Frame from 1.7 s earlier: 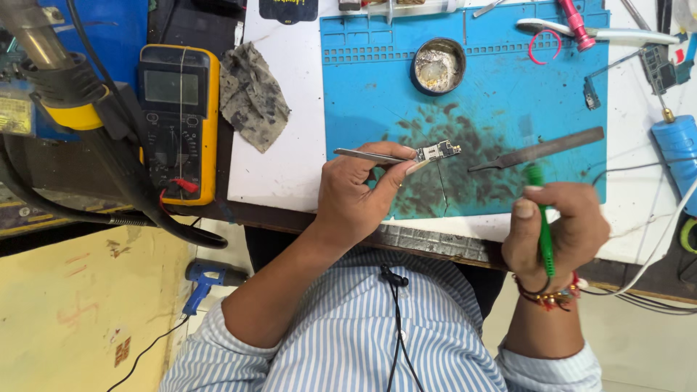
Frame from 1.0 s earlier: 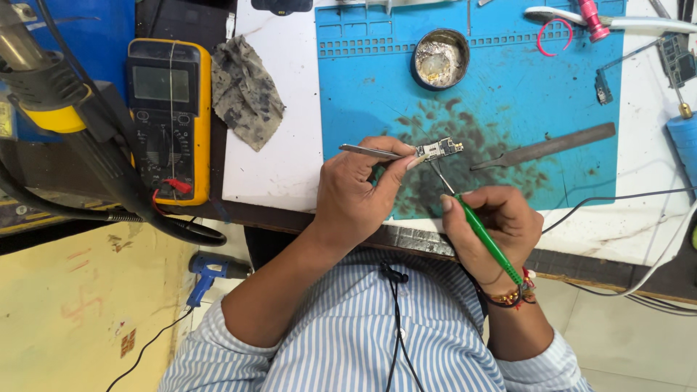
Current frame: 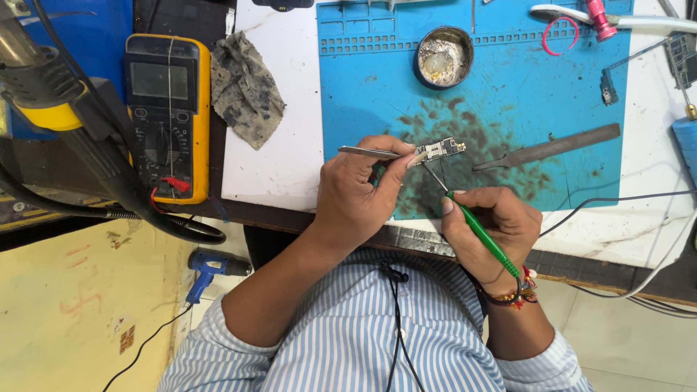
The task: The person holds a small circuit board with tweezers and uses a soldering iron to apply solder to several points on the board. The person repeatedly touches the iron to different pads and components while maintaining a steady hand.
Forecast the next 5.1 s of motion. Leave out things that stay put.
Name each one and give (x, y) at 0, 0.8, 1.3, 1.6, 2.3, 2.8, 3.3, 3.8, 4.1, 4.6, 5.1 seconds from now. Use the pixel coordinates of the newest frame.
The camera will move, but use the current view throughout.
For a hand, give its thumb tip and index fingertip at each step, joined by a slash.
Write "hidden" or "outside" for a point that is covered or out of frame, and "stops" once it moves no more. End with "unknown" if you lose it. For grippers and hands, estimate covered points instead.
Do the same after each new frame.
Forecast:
green soldering iron: (473, 222) (474, 222) (490, 217) (480, 220) stops
right hand: (450, 199)/(460, 198) (449, 201)/(461, 197) (464, 192)/(473, 185) (457, 197)/(469, 197) stops

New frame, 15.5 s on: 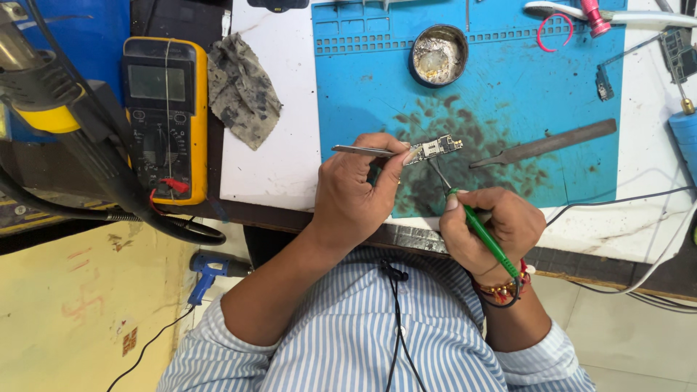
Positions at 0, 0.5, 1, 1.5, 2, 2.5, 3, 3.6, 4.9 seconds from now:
green soldering iron: (473, 221) (473, 220) (470, 222) (465, 224) (469, 221) (468, 221) (468, 221) (486, 218) (511, 133)
metal tweezers: (375, 152) (375, 152) (375, 153) (375, 153) (375, 153) (375, 153) (375, 154) (353, 151) (352, 151)
small circuit board: (426, 150) (426, 149) (426, 150) (426, 150) (426, 150) (426, 151) (427, 151) (426, 150) (404, 141)
left hand: (405, 155)/(397, 146) (405, 155)/(399, 148) (406, 156)/(398, 147) (406, 155)/(399, 148) (407, 156)/(399, 149) (408, 157)/(400, 150) (408, 157)/(401, 150) (396, 149)/(388, 137) (392, 154)/(383, 140)
right hand: (456, 196)/(467, 199) (456, 196)/(466, 198) (454, 199)/(466, 199) (446, 203)/(459, 204) (450, 196)/(463, 199) (449, 199)/(461, 198) (448, 199)/(459, 197) (465, 182)/(463, 169) (494, 106)/(498, 112)

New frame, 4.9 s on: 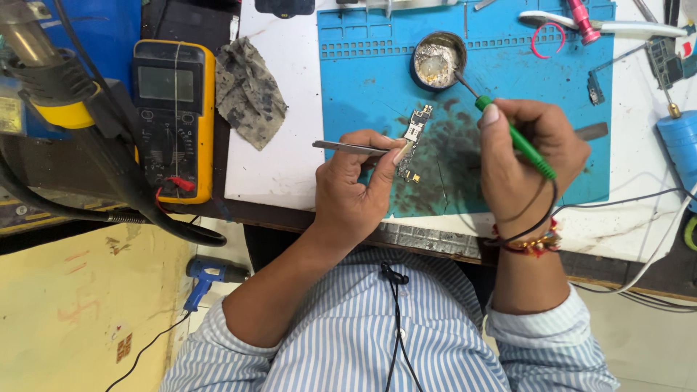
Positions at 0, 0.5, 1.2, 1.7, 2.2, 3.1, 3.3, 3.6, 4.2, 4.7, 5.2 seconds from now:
green soldering iron: (512, 133) (501, 114) (506, 167) (467, 213) stops
right hand: (495, 107)/(499, 113) (479, 95)/(482, 100) (487, 144)/(492, 141) (447, 195)/(460, 194) stops

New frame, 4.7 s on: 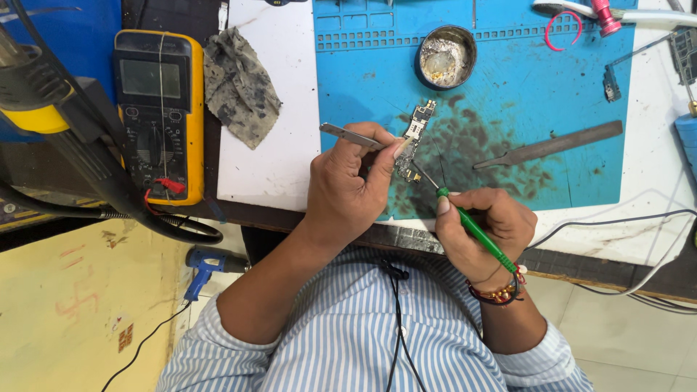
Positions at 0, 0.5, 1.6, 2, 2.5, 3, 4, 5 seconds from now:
right hand: (446, 199)/(458, 202) (446, 197)/(457, 200) (445, 199)/(458, 201) (453, 191)/(466, 183) (449, 192)/(464, 184) (447, 198)/(460, 199) (445, 199)/(455, 199) (445, 200)/(455, 200)

